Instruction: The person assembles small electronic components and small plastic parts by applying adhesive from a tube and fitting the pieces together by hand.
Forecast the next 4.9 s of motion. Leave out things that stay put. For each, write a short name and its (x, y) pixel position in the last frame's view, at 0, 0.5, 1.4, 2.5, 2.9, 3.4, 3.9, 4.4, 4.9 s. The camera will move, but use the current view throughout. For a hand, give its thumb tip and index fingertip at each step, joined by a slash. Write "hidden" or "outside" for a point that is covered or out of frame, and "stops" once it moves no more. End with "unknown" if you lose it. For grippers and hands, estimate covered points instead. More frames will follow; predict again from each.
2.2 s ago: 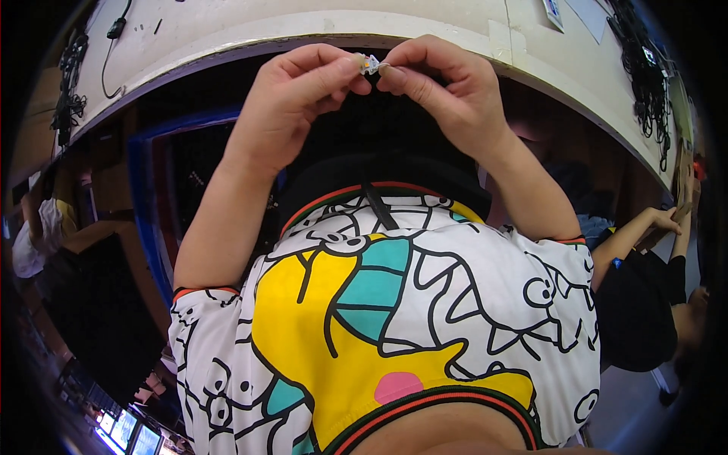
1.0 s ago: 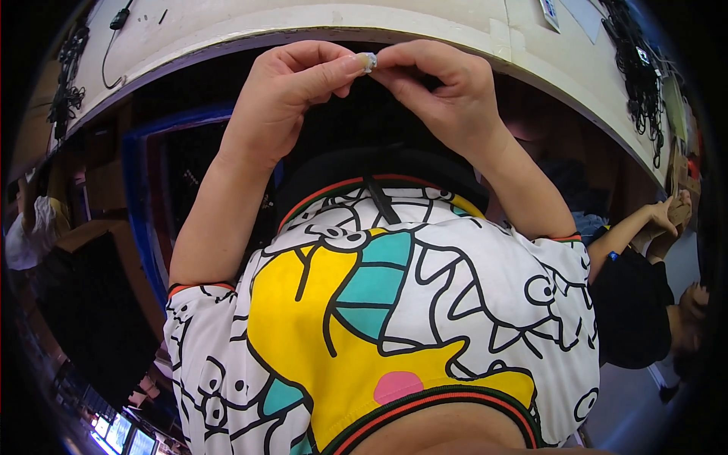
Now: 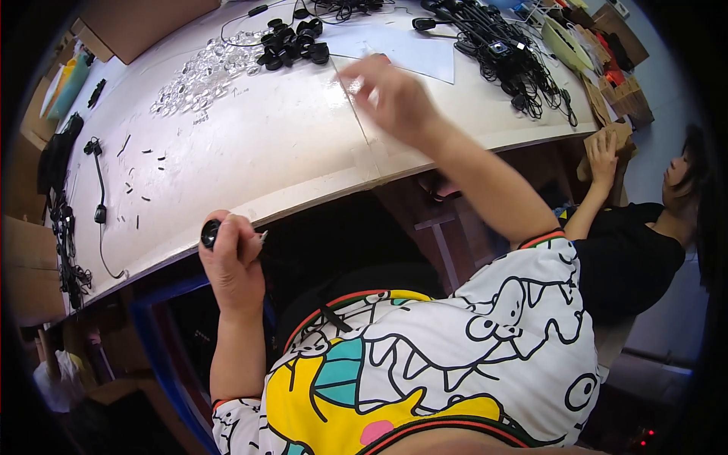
black gooseneck lamp with wired LED: (213, 234) (248, 239) (239, 274) (238, 270) (230, 272) (241, 278) (244, 251) (248, 233) (203, 232)
white adhesive tube: (362, 134) (327, 177) (285, 278) (289, 271) (304, 274) (315, 308) (331, 251) (393, 89) (383, 78)
left hand: (232, 218)/(232, 219) (280, 236)/(269, 223) (269, 276)/(260, 264) (272, 277)/(263, 258) (266, 270)/(253, 252) (271, 275)/(261, 255) (271, 250)/(261, 233) (266, 247)/(252, 195) (223, 246)/(197, 197)
right hand: (350, 94)/(345, 81) (311, 151)/(320, 150) (267, 268)/(277, 262) (263, 261)/(273, 255) (256, 255)/(287, 278) (261, 297)/(278, 302) (278, 251)/(302, 266) (382, 56)/(390, 59) (294, 289)/(275, 271)

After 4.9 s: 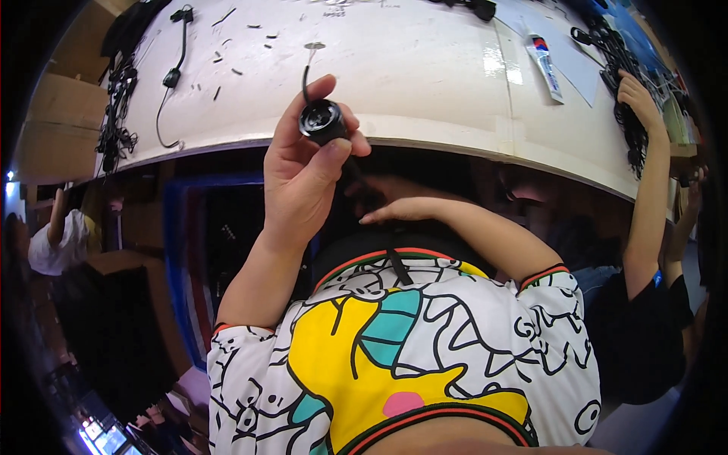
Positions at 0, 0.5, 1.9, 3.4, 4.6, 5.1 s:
black gooseneck lamp with wired LED: (322, 121) (333, 131) (322, 131) (343, 140) (366, 152) (385, 161)
small clear round lens: hidden hidden hidden (345, 134) hidden (399, 148)
black plastic lamp cap: hidden hidden hidden (480, 9) (374, 145) hidden
left hand: (344, 145)/(328, 80) (353, 158)/(347, 95) (330, 150)/(341, 116) (347, 158)/(359, 138) (372, 170)/(380, 151) (394, 181)/(396, 159)
right hand: (365, 220)/(349, 195) (371, 202)/(374, 201) (395, 49)/(397, 44) (478, 8)/(484, 3) (387, 157)/(365, 127) (398, 171)/(405, 148)

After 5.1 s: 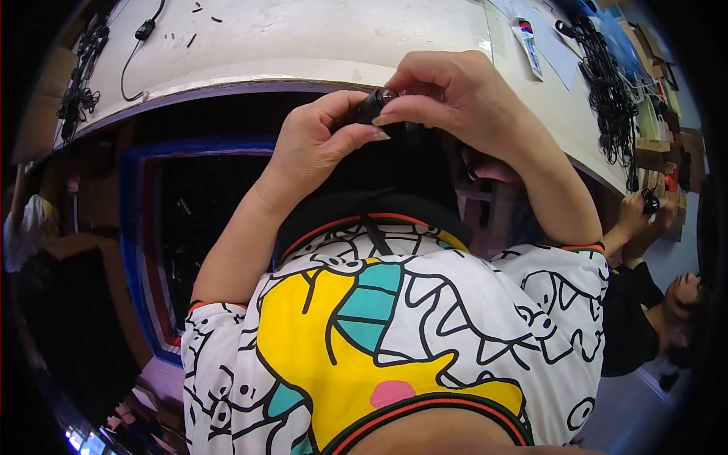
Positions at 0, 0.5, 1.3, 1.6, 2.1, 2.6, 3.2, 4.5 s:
black gooseneck lamp with wired LED: (370, 107) (374, 98) (334, 93) (320, 94) (316, 82) (314, 85) (341, 102) (380, 120)
small clear round lens: (387, 94) (382, 91) (338, 85) (323, 85) (318, 72) (316, 76) (342, 97) hidden
black plastic lamp cap: hidden hidden hidden hidden hidden hidden (457, 28) (400, 112)
left hand: (377, 130)/(379, 109) (368, 118)/(377, 101) (336, 109)/(344, 96) (322, 111)/(332, 97) (314, 98)/(335, 86) (315, 102)/(330, 86) (344, 128)/(358, 106) (387, 142)/(395, 123)
right hand: (388, 112)/(394, 93) (396, 77)/(393, 91) (386, 151)/(368, 130) (407, 168)/(402, 164) (415, 135)/(412, 123) (384, 165)/(386, 165) (472, 27)/(466, 18) (416, 129)/(407, 92)

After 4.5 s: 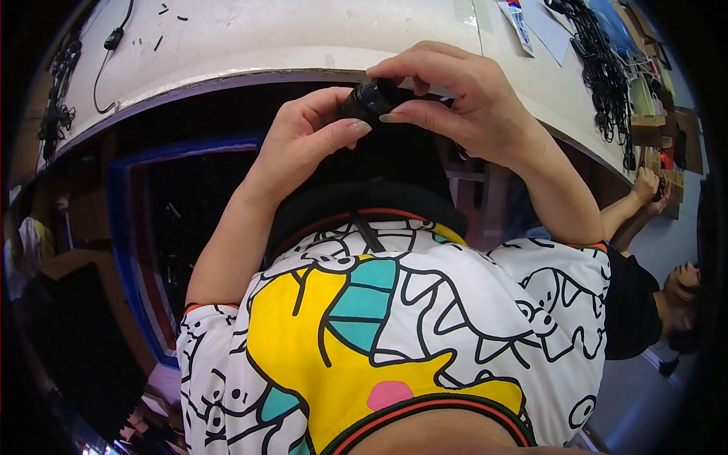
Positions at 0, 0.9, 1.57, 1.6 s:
black gooseneck lamp with wired LED: (357, 106) (363, 110) outside outside
black plastic lamp cap: (378, 96) (387, 99) outside outside
left hand: (366, 130)/(374, 108) (376, 129)/(374, 107) (273, 16)/outside outside
right hand: (396, 113)/(384, 74) (387, 123)/(399, 86) (395, 150)/(394, 135) (384, 175)/(386, 165)

